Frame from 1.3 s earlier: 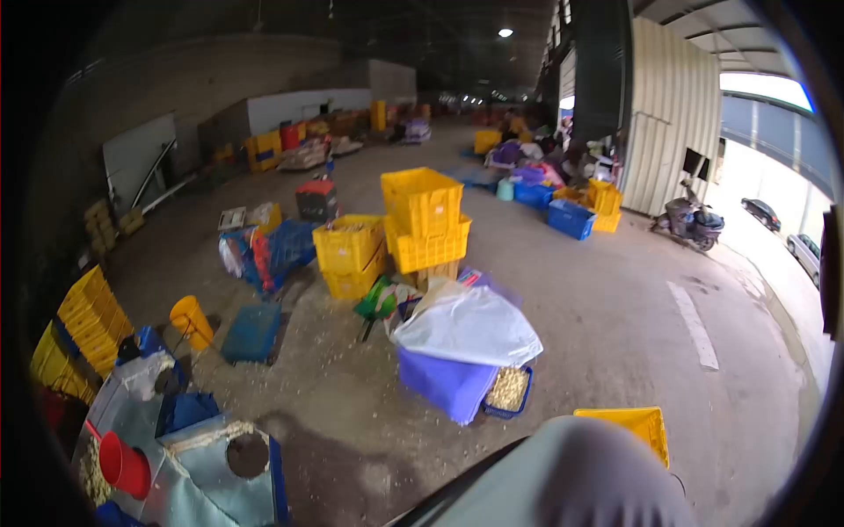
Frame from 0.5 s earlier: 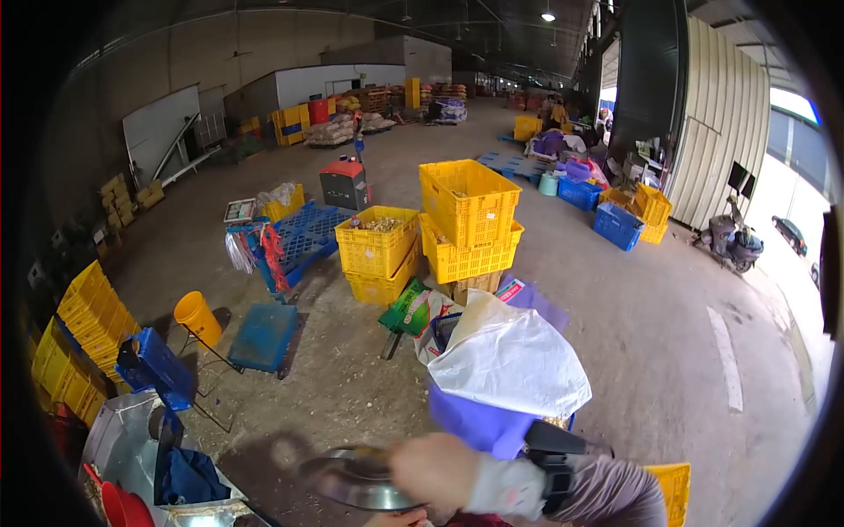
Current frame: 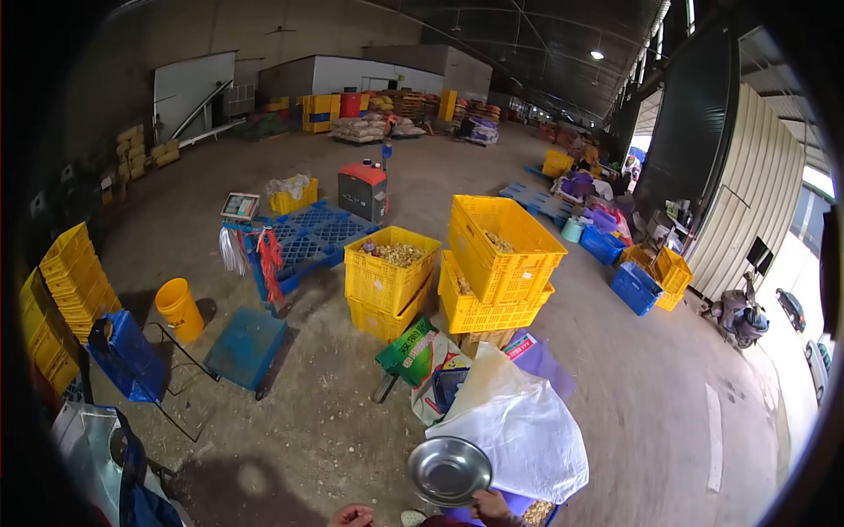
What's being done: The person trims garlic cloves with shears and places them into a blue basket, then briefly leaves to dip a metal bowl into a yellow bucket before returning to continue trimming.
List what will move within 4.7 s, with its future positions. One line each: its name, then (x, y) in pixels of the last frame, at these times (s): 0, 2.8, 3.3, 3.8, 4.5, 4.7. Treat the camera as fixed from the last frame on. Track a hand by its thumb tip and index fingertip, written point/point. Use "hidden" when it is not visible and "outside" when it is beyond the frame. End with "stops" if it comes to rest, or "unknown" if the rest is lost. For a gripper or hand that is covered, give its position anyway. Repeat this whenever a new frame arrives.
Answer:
metal bowl: (448, 470) hidden (157, 270) (144, 269) (125, 267) (109, 282)

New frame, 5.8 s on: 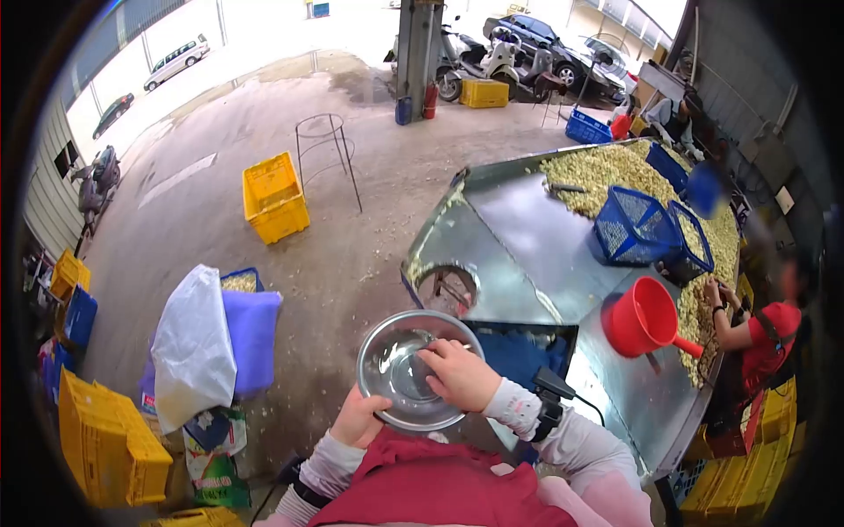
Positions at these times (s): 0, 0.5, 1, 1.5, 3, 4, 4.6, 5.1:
metal bowl: (419, 370) (383, 204) (448, 148) (497, 113) (613, 129) (627, 144) (587, 175) (577, 282)
left hand: (390, 402)/(394, 367) (355, 222)/(372, 208) (423, 152)/(439, 151) (480, 112)/(495, 115) (603, 124)/(612, 132) (618, 134)/(627, 144) (600, 141)/(601, 154) (575, 148)/(574, 158)
right hand: (432, 380)/(422, 355) (401, 206)/(409, 207) (519, 115)/(520, 119) (506, 113)/(508, 116) (683, 150)/(686, 155) (632, 152)/(633, 161) (572, 166)/(571, 170) (557, 267)/(556, 277)

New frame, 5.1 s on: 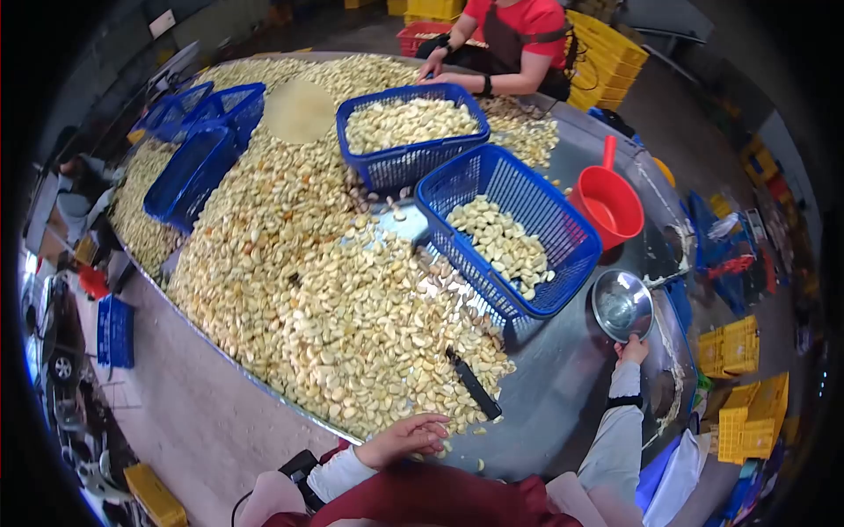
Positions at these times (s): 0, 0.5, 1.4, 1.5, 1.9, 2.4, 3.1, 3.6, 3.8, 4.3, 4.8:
small black cutting tool: (473, 383) (461, 373) (449, 417) (445, 420) (488, 406) (519, 397) (480, 398) (483, 403) (484, 397) (517, 416) (517, 408)
garlic clove: hidden hidden (437, 404) (440, 404) (487, 338) hidden hidden hidden hidden hidden hidden
left hand: (430, 435)/(443, 421) (418, 393)/(418, 385) (435, 410)/(441, 384) (433, 408)/(436, 373) (481, 348)/(481, 327) (467, 384)/(465, 379) (475, 384)/(483, 357) (472, 382)/(471, 357) (479, 388)/(479, 374) (496, 388)/(497, 383) (490, 391)/(491, 387)
right hand: (630, 334)/(634, 328) (481, 384)/(488, 357) (452, 424)/(458, 389) (449, 424)/(453, 388) (489, 396)/(485, 378) (516, 401)/(530, 368) (489, 402)/(504, 367) (491, 396)/(494, 369) (496, 400)/(499, 374) (530, 401)/(528, 385) (526, 405)/(525, 392)

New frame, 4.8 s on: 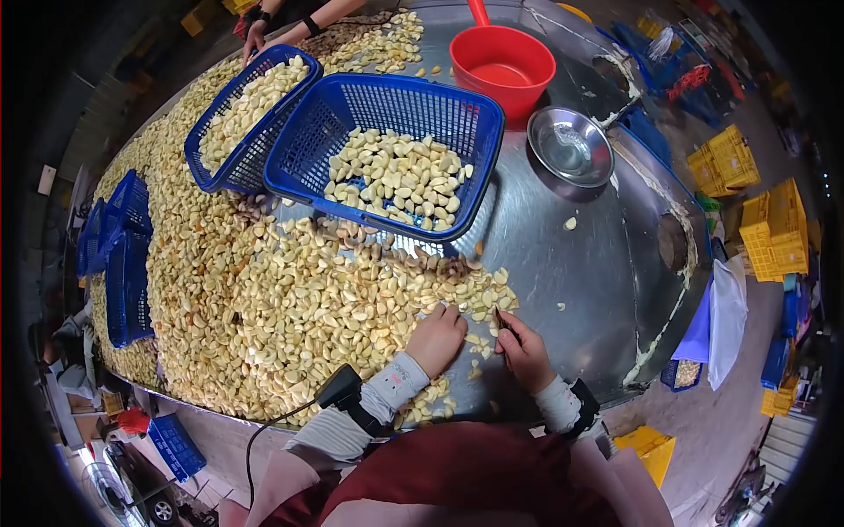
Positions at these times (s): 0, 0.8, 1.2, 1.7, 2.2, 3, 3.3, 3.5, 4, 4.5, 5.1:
small black cutting tool: (504, 332) (520, 332) (519, 332) (530, 325) (505, 340) (514, 356) (529, 330) (536, 327) (551, 312) (549, 313) (520, 328)
garlic clove: hidden hidden hidden hidden hidden hidden hidden hidden hidden (517, 302) (500, 316)
left hand: (457, 334)/(456, 329) (452, 341)/(454, 336) (464, 356)/(468, 348) (416, 230)/(419, 213) (463, 314)/(474, 311) (462, 324)/(478, 324) (495, 328)/(496, 318) (498, 325)/(501, 317) (454, 213)/(451, 194) (516, 312)/(518, 304) (499, 324)/(502, 310)
right hand: (501, 335)/(497, 317) (512, 334)/(504, 317) (511, 337)/(501, 323) (521, 330)/(512, 314) (502, 351)/(495, 325) (508, 346)/(501, 315) (528, 336)/(525, 306) (532, 338)/(529, 312) (550, 316)/(546, 291) (551, 319)/(545, 293) (514, 336)/(513, 300)

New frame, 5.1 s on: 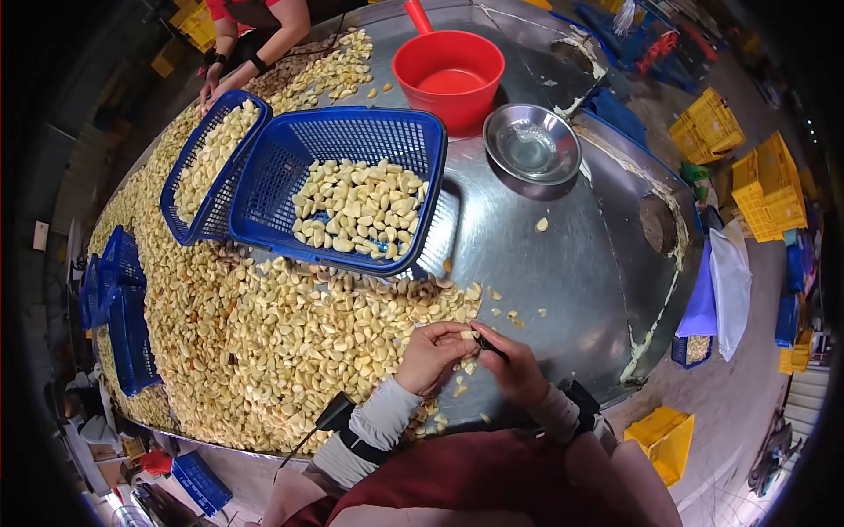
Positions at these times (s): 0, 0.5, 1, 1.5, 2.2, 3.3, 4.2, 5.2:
small black cutting tool: (489, 347) (496, 362) (494, 355) (511, 326) (535, 310) (506, 333) (508, 332) (501, 307)
garlic clove: (468, 336) (461, 335) (464, 346) (480, 297) hidden hidden hidden hidden
garlic clove: hidden hidden hidden hidden hidden (452, 282) (470, 310) (469, 311)
left hand: (467, 344)/(471, 329) (453, 331)/(459, 324) (464, 345)/(462, 324) (472, 292)/(483, 289) (478, 291)/(483, 280) (452, 293)/(454, 281) (469, 312)/(472, 303) (462, 318)/(474, 312)
right hand: (483, 355)/(479, 319) (491, 353)/(474, 333) (492, 357)/(481, 325) (505, 334)/(506, 300) (526, 315)/(527, 287) (505, 338)/(499, 307) (501, 338)/(498, 310) (472, 320)/(477, 297)

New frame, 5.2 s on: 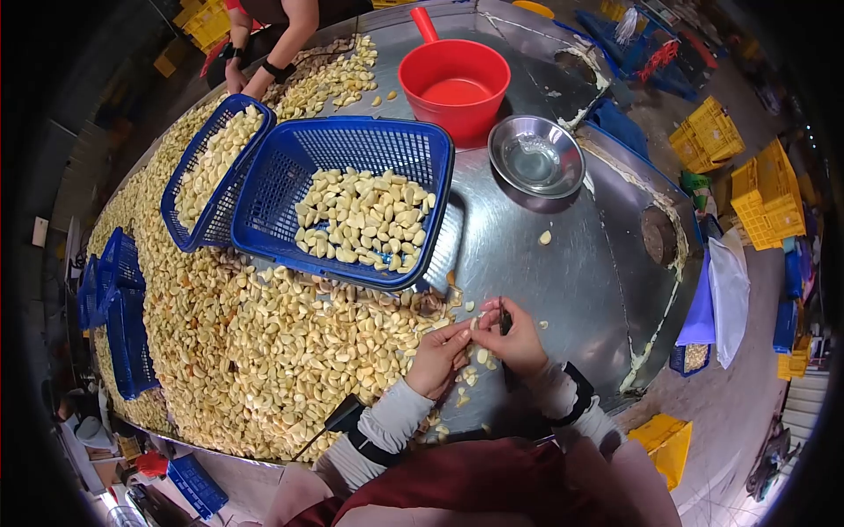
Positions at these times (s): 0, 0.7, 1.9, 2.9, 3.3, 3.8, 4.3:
small black cutting tool: (505, 320) (468, 351) (493, 339) (463, 361) (464, 359) (473, 345) (474, 333)
garlic clove: (473, 324) (457, 339) hidden hidden hidden hidden hidden
left hand: (466, 331)/(478, 326) (445, 340)/(460, 330) (436, 332)/(439, 311) (433, 354)/(441, 341) (427, 354)/(435, 337) (434, 376)/(427, 352) (411, 328)/(406, 322)
right hand: (476, 333)/(481, 311) (471, 364)/(467, 321) (479, 349)/(474, 323) (459, 372)/(451, 340) (466, 361)/(452, 339) (465, 358)/(469, 321) (477, 346)/(468, 309)

